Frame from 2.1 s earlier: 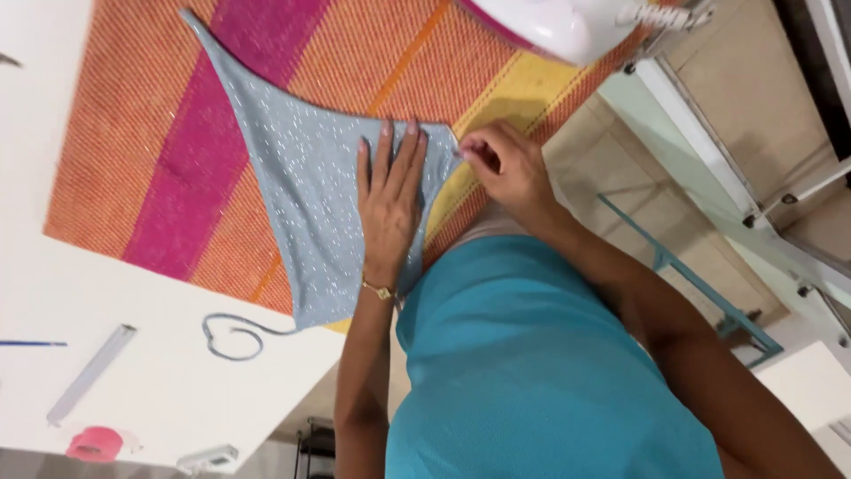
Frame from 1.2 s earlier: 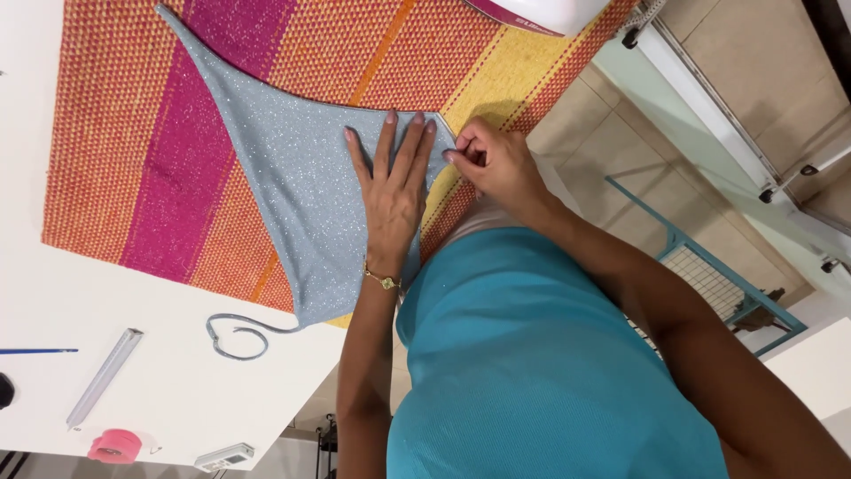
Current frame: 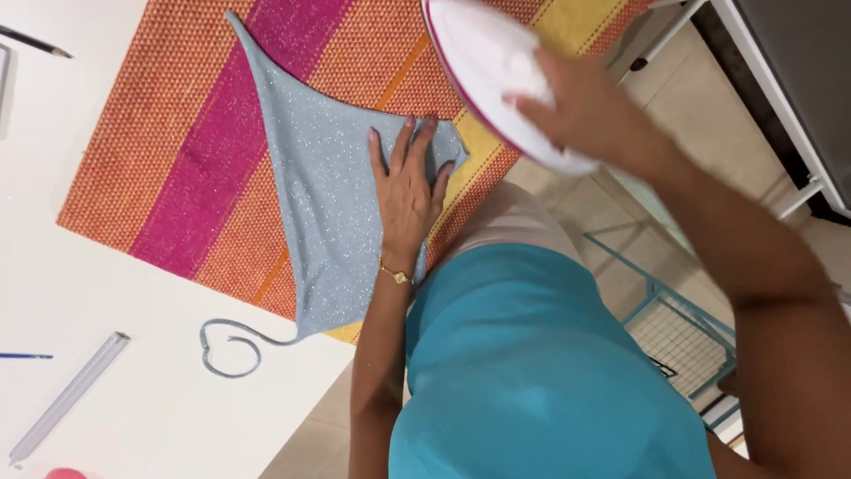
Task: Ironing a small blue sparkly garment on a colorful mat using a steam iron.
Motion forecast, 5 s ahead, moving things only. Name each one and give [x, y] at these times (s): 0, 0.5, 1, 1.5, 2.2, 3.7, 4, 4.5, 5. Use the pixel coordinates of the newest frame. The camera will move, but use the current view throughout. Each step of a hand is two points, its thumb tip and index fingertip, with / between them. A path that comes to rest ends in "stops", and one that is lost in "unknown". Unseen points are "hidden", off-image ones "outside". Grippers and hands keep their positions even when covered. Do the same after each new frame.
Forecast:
blue sparkly garment: [339, 197] [339, 197] [339, 197] [339, 197] [339, 197] [339, 197] [339, 197] [339, 197] [361, 221]
white and magenta steam iron: [505, 82] [499, 164] [517, 167] [486, 154] [490, 156] [438, 105] [442, 109] [440, 108] [438, 99]
left hand: [458, 164]/[435, 129] [457, 169]/[434, 141] [458, 178]/[432, 141] [447, 183]/[429, 153] [442, 179]/[425, 135] [476, 174]/[463, 159] [485, 176]/[469, 171] [407, 294]/[396, 313] [401, 302]/[427, 313]
right hand: [499, 109]/[522, 98] [502, 191]/[520, 178] [516, 186]/[538, 181] [482, 171]/[505, 164] [487, 170]/[508, 157] [454, 153]/[440, 110] [463, 154]/[448, 113] [460, 146]/[439, 105] [456, 137]/[432, 91]

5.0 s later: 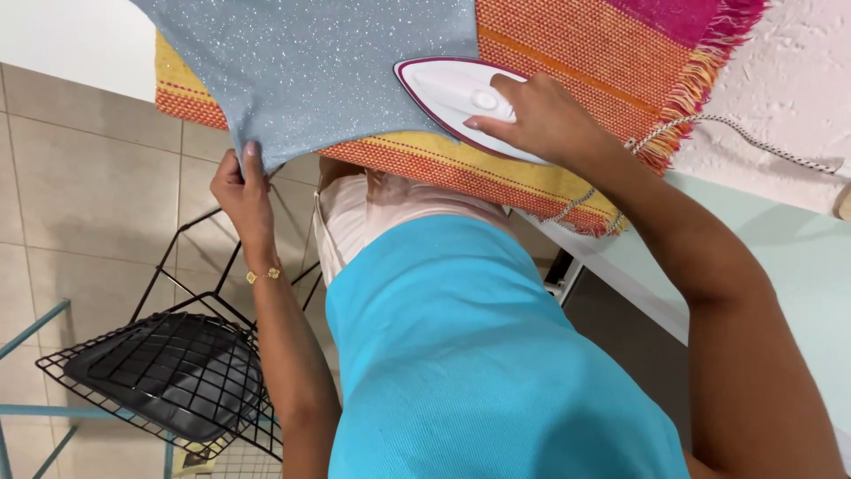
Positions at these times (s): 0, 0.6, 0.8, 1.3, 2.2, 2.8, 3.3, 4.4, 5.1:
white and magenta steam iron: [479, 104] [483, 108] [488, 109] [531, 127] [560, 88] [550, 91] [482, 98] [482, 132] [531, 164]
left hand: [248, 142]/[247, 182] [246, 138]/[244, 179] [246, 145]/[230, 142] [430, 157]/[440, 137] [434, 150]/[453, 141] [430, 154]/[462, 145] [431, 184]/[451, 175] [253, 159]/[260, 171] [453, 178]/[461, 130]
right hand: [473, 124]/[495, 89] [475, 124]/[500, 93] [483, 123]/[507, 106] [514, 136]/[540, 134] [532, 113]/[561, 99] [521, 110]/[550, 116] [457, 138]/[483, 109] [478, 152]/[505, 142] [506, 196]/[526, 180]

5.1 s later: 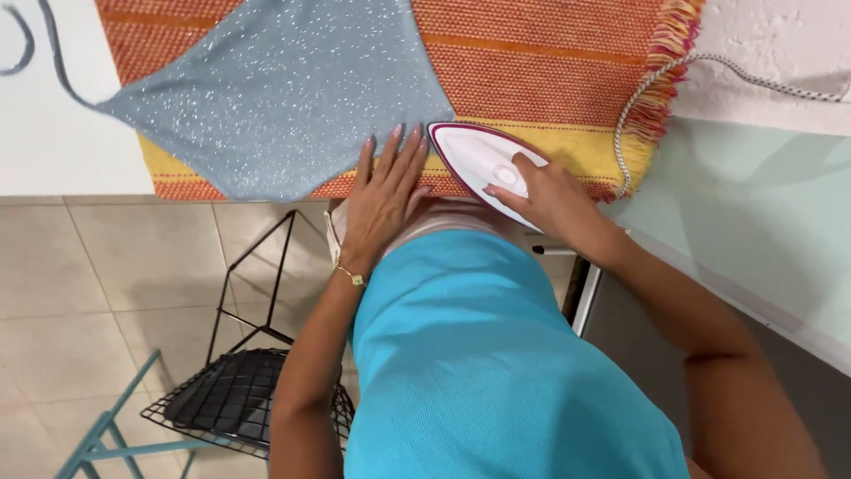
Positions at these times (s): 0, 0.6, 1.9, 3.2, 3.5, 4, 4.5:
blue sparkly garment: [299, 100] [299, 100] [297, 66] outside [63, 30] [296, 18] [272, 17]
white and magenta steam iron: [495, 166] [623, 38] [630, 80] stops
left hand: [435, 186]/[430, 139] [409, 151]/[433, 126] [226, 38]/[235, 25] unknown
right hand: [493, 190]/[512, 167] [623, 63]/[630, 53] [418, 104]/[427, 86] [57, 174]/[61, 156] [282, 163]/[287, 159] [449, 93]/[450, 105] [463, 97]/[460, 112]

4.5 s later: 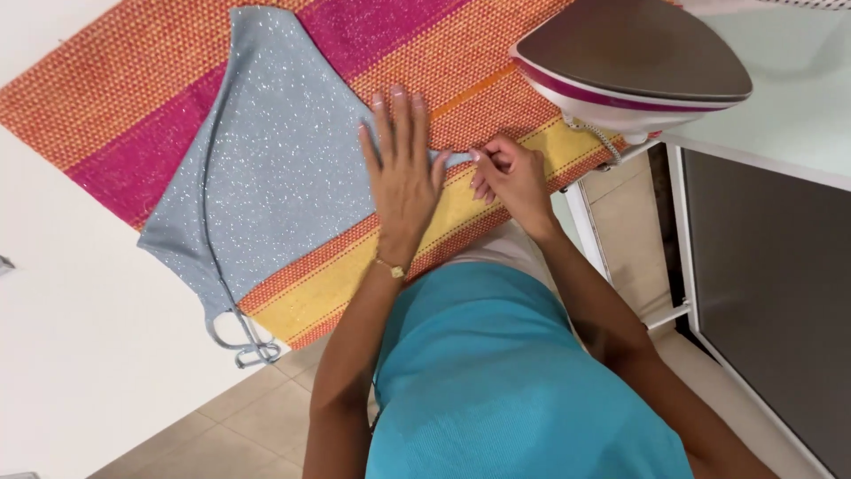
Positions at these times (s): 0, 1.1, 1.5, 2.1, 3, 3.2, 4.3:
blue sparkly garment: [286, 173] [268, 185] stops
white and magenta steam iron: [628, 69] [431, 167] [437, 168] [458, 167] [475, 142] [501, 149] [356, 109]
left hand: [458, 146]/[419, 98] [359, 122]/[324, 76] [381, 140]/[354, 94] [382, 138]/[355, 93] [384, 134]/[350, 88] [384, 135]/[344, 87] [259, 63]/[244, 2]
right hand: [471, 155]/[475, 167] [431, 191]/[457, 182] [439, 184]/[460, 171] [458, 173]/[474, 175] [480, 159]/[503, 154] [504, 170]/[525, 165] [362, 137]/[394, 120]

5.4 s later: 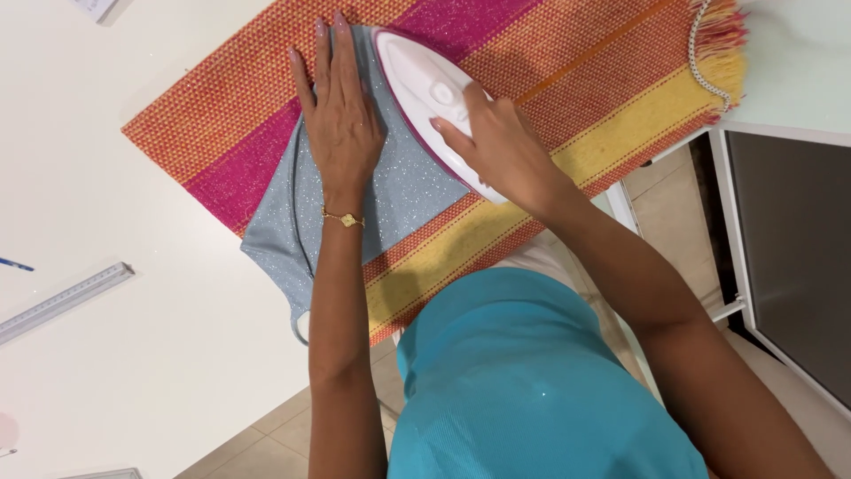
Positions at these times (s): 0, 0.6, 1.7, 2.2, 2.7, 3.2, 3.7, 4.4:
white and magenta steam iron: [436, 104] [490, 148] [542, 163] [548, 163] [615, 149] [620, 80] [638, 84] [638, 84]
left hand: [354, 79]/[343, 26] [361, 78]/[343, 25] [474, 136]/[444, 94] [473, 139]/[442, 95] [471, 142]/[443, 99] [502, 220]/[505, 202] [421, 258]/[436, 231] [287, 373]/[283, 353]
right hand: [438, 121]/[462, 108] [496, 166]/[519, 159] [552, 181]/[570, 167] [559, 179]/[576, 169] [623, 158]/[637, 146] [639, 59]/[655, 40] [535, 163]/[545, 138] [502, 165]/[517, 149]

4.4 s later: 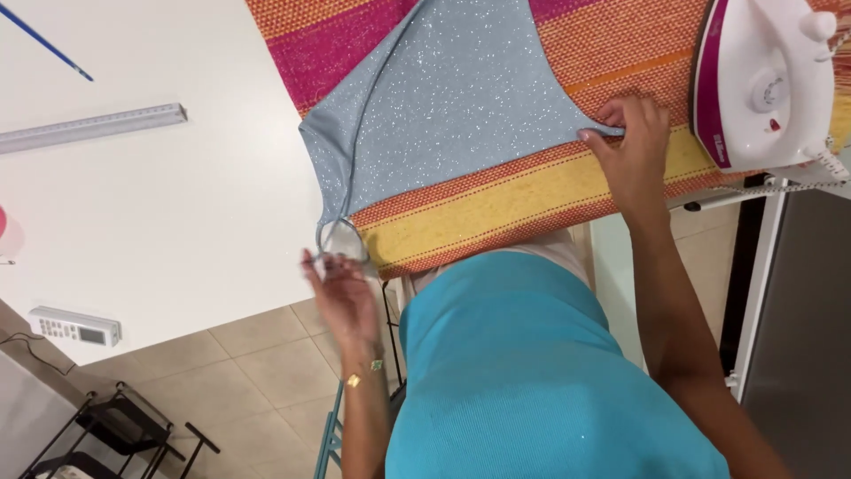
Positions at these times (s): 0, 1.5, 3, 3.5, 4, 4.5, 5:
blue sparkly garment: [445, 106] [415, 144] [416, 109] [409, 112] [414, 107] [422, 107] [412, 106]
white and magenta steam iron: [765, 82] [765, 82] [626, 121] [542, 143] [669, 161] outside outside
left hand: [299, 270]/[300, 251] [206, 314]/[219, 327] [332, 227]/[351, 222] [324, 219]/[334, 225] [326, 221]/[335, 228] [328, 215]/[343, 221] [328, 217]/[344, 233]
right hand: [580, 135]/[602, 121] [600, 134]/[605, 132] [640, 155]/[663, 120] [551, 183]/[574, 147] [681, 181]/[705, 159] outside [827, 35]/[811, 8]

